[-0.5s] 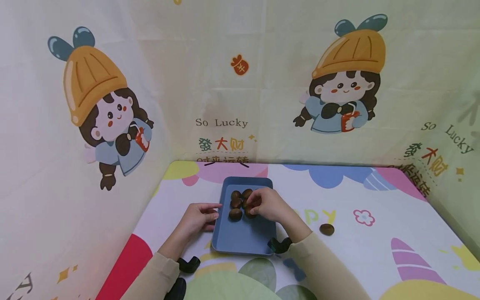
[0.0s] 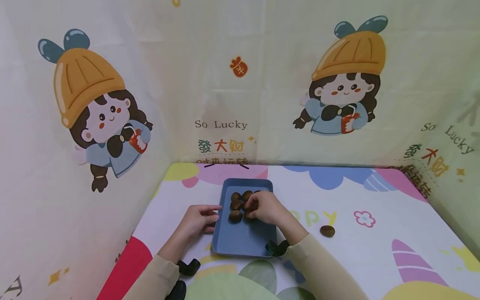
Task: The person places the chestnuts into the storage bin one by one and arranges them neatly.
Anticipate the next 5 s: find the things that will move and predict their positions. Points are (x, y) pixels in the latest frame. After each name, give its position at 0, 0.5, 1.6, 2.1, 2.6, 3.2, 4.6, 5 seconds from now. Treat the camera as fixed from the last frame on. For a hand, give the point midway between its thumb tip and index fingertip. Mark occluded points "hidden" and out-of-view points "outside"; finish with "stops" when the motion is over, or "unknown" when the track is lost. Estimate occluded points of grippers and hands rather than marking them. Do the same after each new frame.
brown chestnut: (327, 231) (327, 231) (327, 231) (327, 231) (327, 231) (327, 231) (312, 220) (302, 213)
right hand: (248, 215) (247, 216) (253, 211) (272, 204) (295, 208) (320, 220) (315, 223) (304, 215)

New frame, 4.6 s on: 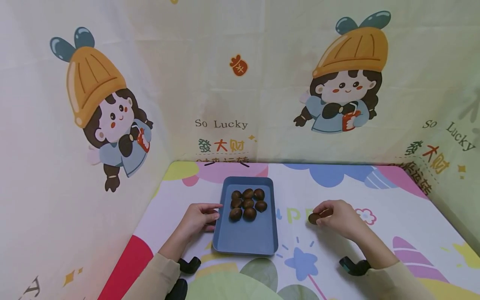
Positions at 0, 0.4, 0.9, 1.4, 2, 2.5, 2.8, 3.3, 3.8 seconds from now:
brown chestnut: (314, 218) (304, 212) (290, 205) (275, 205) (264, 208) (262, 213) stops
right hand: (317, 221) (306, 214) (290, 207) (276, 205) (266, 210) (263, 213) (262, 214) (265, 202) (265, 204)

